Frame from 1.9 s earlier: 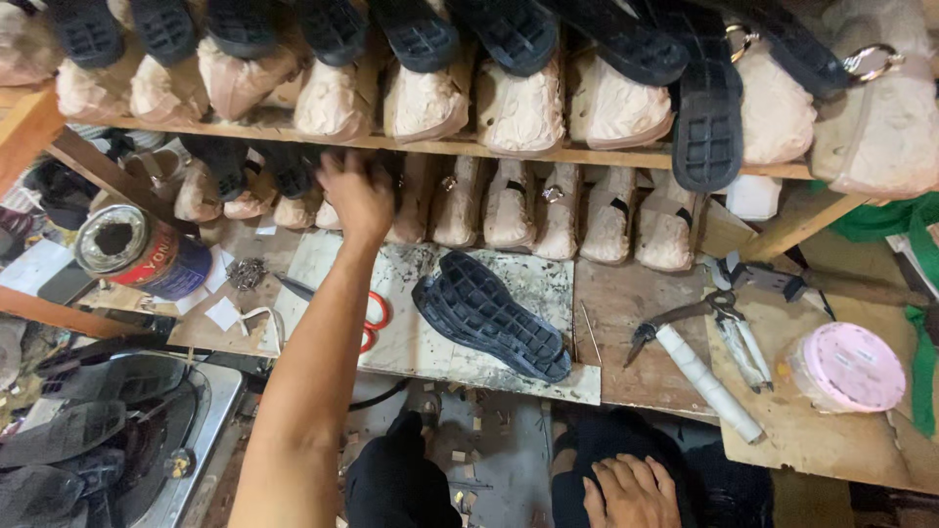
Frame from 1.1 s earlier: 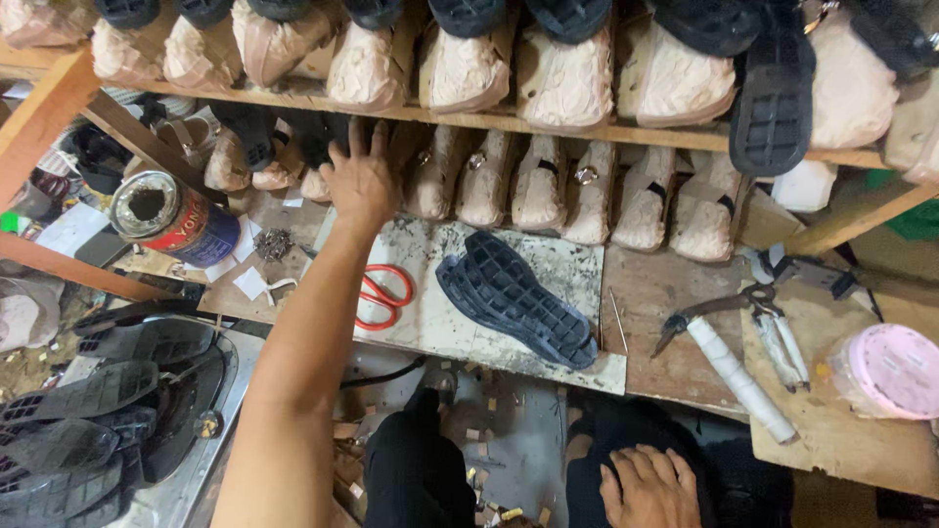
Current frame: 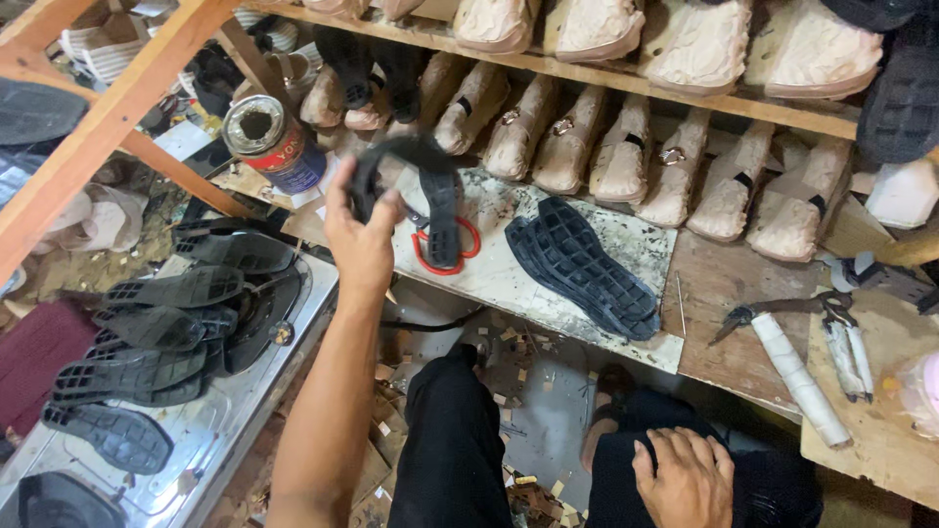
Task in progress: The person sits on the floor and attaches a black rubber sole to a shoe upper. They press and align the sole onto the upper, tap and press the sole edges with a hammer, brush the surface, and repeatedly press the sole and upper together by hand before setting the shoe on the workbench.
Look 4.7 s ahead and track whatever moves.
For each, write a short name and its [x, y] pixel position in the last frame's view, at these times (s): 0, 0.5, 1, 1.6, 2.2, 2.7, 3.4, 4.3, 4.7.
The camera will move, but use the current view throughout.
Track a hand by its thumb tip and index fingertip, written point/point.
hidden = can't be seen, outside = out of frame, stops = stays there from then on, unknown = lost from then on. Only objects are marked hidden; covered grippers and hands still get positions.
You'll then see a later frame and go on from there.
black rubber sole: [348, 66] [348, 66] [348, 66] [348, 66] [352, 58] [417, 180] [424, 229] stops
black rubber sole: [402, 81] [402, 81] [402, 81] [405, 76] [456, 229] stops
pair of black rubber soles: [418, 173] [429, 186] [461, 213] [476, 233] stops
left hand: [391, 201]/[358, 168] [468, 249]/[422, 203] [489, 264]/[464, 218] [452, 88]/[412, 60] [390, 57]/[359, 36] [416, 234]/[400, 204] [466, 428]/[455, 393] [464, 378]/[455, 361] [459, 400]/[451, 374]
right hand: [638, 441]/[652, 427] [639, 453]/[652, 438] [637, 450]/[652, 432] [624, 402]/[640, 388] [602, 376]/[618, 361] [612, 421]/[630, 400] [630, 482]/[642, 465] unknown

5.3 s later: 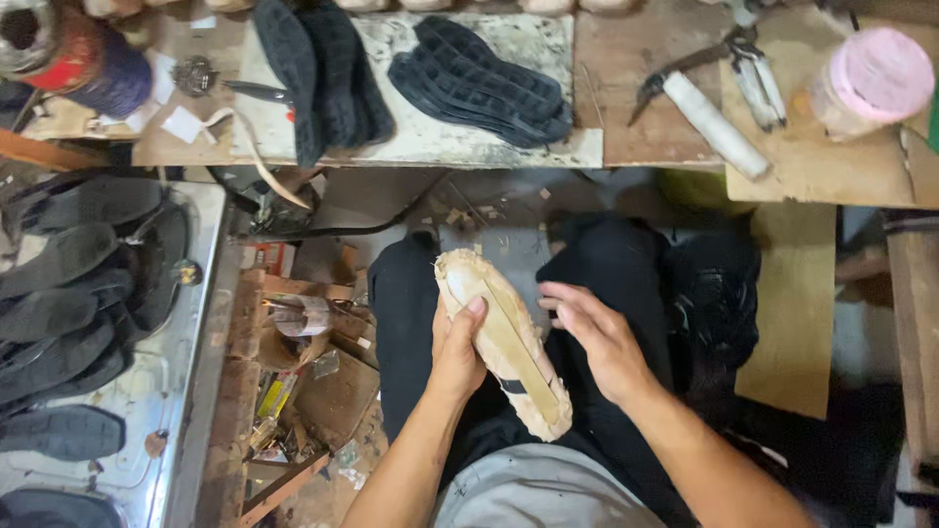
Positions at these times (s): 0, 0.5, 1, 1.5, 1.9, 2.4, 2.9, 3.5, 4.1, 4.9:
beige shoe upper on last: [503, 345] [533, 369] [532, 374] [538, 373] [536, 383] [530, 384] [515, 359] [518, 346] [485, 309] [505, 348]
left hand: [477, 304]/[476, 270] [522, 337]/[518, 303] [528, 357]/[508, 293] [524, 358]/[530, 309] [504, 314]/[529, 323] [500, 322]/[518, 323] [476, 309]/[496, 294] [471, 284]/[499, 277] [424, 256]/[456, 240] [468, 290]/[494, 286]
right hand: [560, 317]/[543, 294] [552, 326]/[536, 310] [571, 321]/[536, 309] [545, 338]/[532, 321] [537, 358]/[526, 332] [526, 356]/[520, 326] [549, 341]/[531, 320] [548, 342]/[523, 325] [525, 407]/[531, 327] [520, 288]/[505, 274]

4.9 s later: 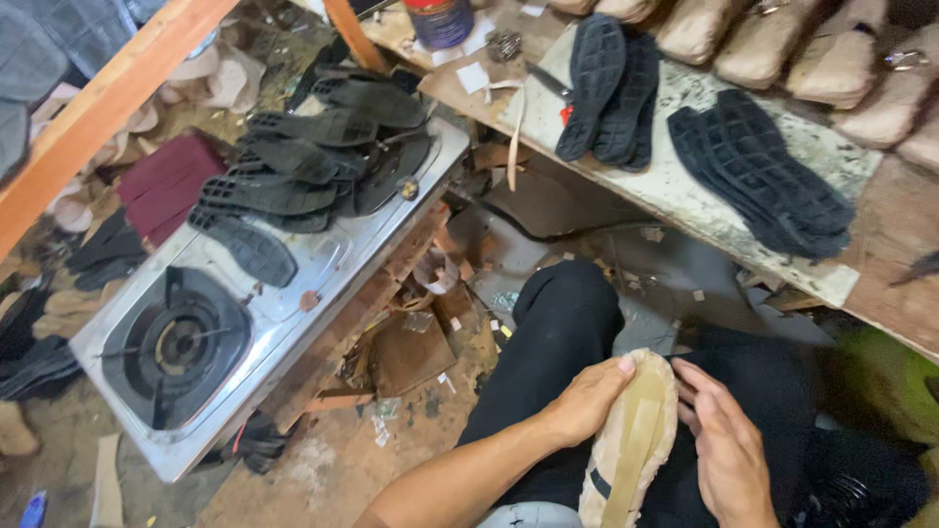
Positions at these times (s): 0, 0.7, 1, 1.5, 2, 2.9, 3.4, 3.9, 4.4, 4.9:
black rubber sole: [778, 166] [778, 166] [778, 166] [778, 166] [778, 166] [778, 166] [769, 157] [760, 148] [796, 413] [647, 520]
beige shoe upper on last: [631, 440] [636, 446] [647, 412] [639, 384] [658, 433] [651, 479] [652, 430] [645, 426] [649, 459] [655, 477]
black rubber sole: [591, 84] [591, 84] [595, 58] [743, 180] [741, 271] [738, 411] [662, 106] [637, 103] stops
left hand: [628, 364]/[648, 374] [636, 366]/[666, 377] [647, 355]/[667, 368] [645, 341]/[670, 353] [673, 360]/[684, 380] [627, 366]/[664, 378] [653, 364]/[658, 333] [658, 373]/[659, 345] [622, 369]/[650, 349] [616, 409]/[664, 402]
right hand: [687, 397]/[670, 372] [681, 195]/[694, 171] [560, 158]/[559, 110] [813, 177]/[834, 152] unknown

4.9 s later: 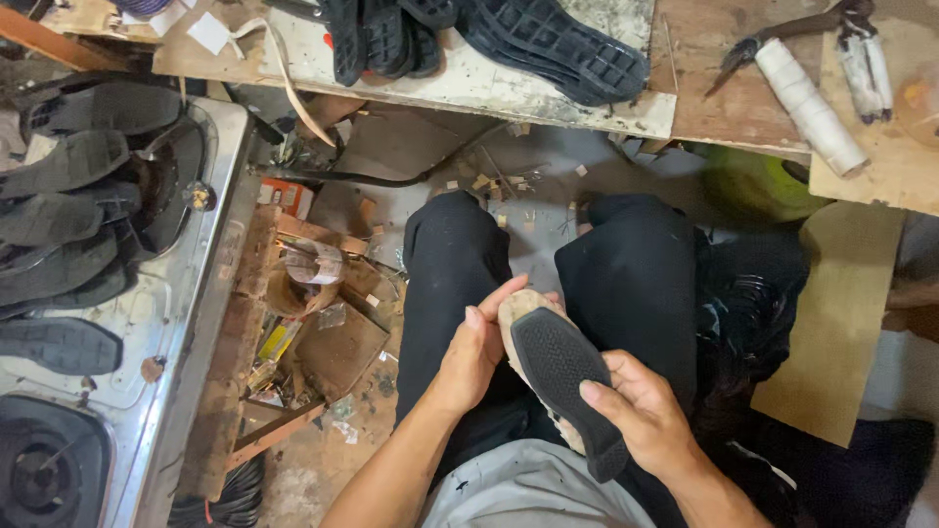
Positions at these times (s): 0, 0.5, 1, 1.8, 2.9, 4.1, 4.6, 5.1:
black rubber sole: [569, 384] [566, 386] [558, 398] [501, 433] [527, 443] [547, 340] [547, 328] [552, 367]
beige shoe upper on last: [534, 352] [533, 365] [535, 367] [510, 398] [537, 414] [547, 295] [549, 282] [552, 320]
left hand: [472, 308]/[528, 278] [526, 346]/[526, 292] [505, 345]/[511, 306] [459, 398]/[464, 378] [517, 423]/[504, 406] [542, 265]/[532, 251] [542, 250]/[534, 228] [554, 325]/[564, 259]
right hand: [588, 387]/[578, 375] [580, 386]/[568, 376] [574, 402]/[564, 391] [538, 454]/[541, 444] [555, 445]/[569, 447] [567, 295]/[579, 275] [564, 279]/[573, 268] [574, 330]/[587, 308]

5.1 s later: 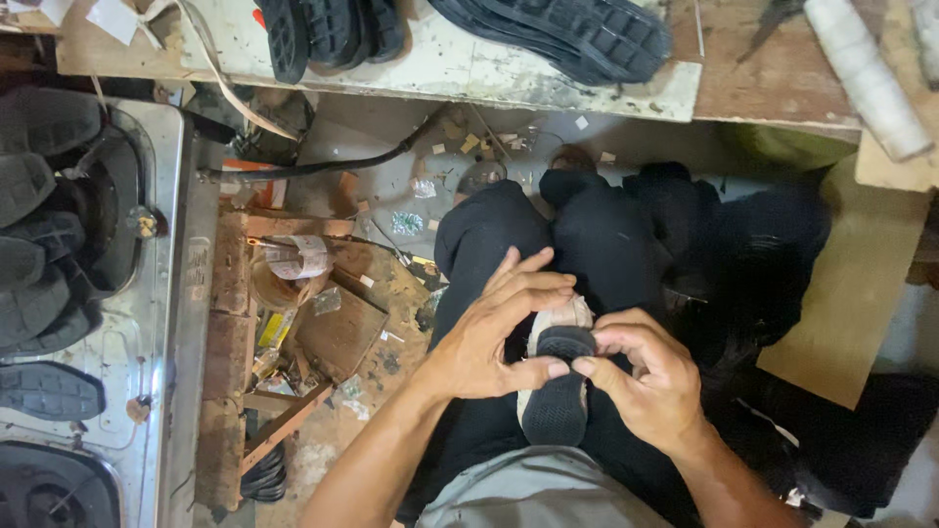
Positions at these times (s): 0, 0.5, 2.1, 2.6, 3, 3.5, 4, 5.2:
black rubber sole: [558, 389] [560, 447] hidden [483, 507] [484, 507] [507, 502] [509, 502] [554, 491]
beige shoe upper on last: [556, 359] [561, 420] hidden [482, 468] [493, 465] [507, 465] [511, 463] [558, 464]
left hand: [559, 371]/[568, 298] [575, 414]/[570, 379] [428, 413]/[423, 390] [469, 521]/[458, 490] [485, 512]/[469, 496] [477, 510]/[467, 489] [484, 517]/[487, 465] [549, 511]/[567, 441]
right hand: [580, 362]/[595, 339] [580, 415]/[599, 397] unknown

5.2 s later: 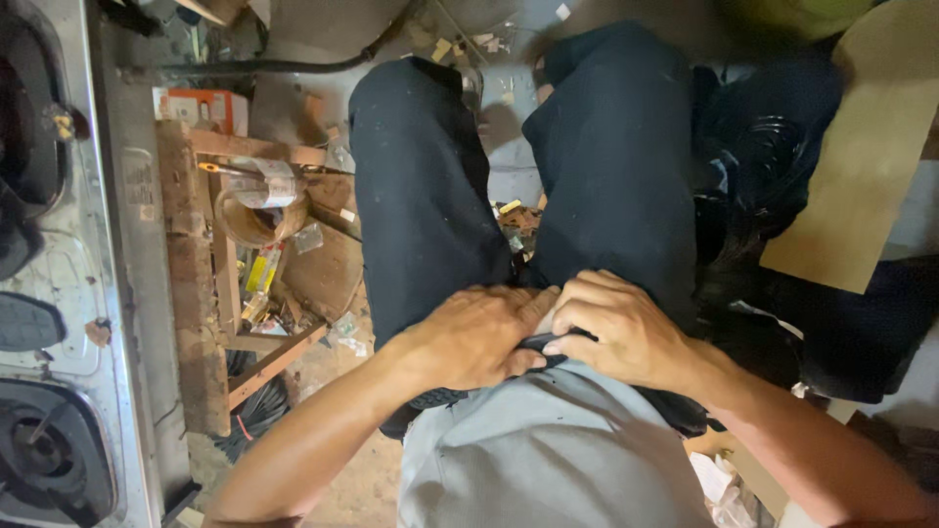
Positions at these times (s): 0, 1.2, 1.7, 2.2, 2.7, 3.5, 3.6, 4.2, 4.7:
black rubber sole: [537, 346] [560, 368] [587, 376] [485, 252] [482, 277] [477, 313] [463, 310] [517, 272] [551, 285]
beige shoe upper on last: [540, 318] [523, 342] [516, 359] [532, 250] [537, 249] [519, 304] [503, 296] [488, 281] [521, 303]
hammer with white wrapped handle: hidden hidden hidden outside outside outside outside outside [824, 21]
left hand: [532, 365]/[549, 295] [558, 390]/[568, 321] [562, 399]/[571, 345] [463, 206]/[487, 124] [504, 213]/[467, 115] [377, 221]/[452, 200] [362, 207]/[439, 187] [476, 199]/[503, 107] [520, 192]/[518, 177]
right hand: [556, 348]/[569, 331] [580, 371]/[592, 353] [588, 389]/[594, 360] [589, 302]/[524, 247] [550, 309]/[562, 274] [552, 330]/[517, 276] [541, 327]/[505, 276] outside outside

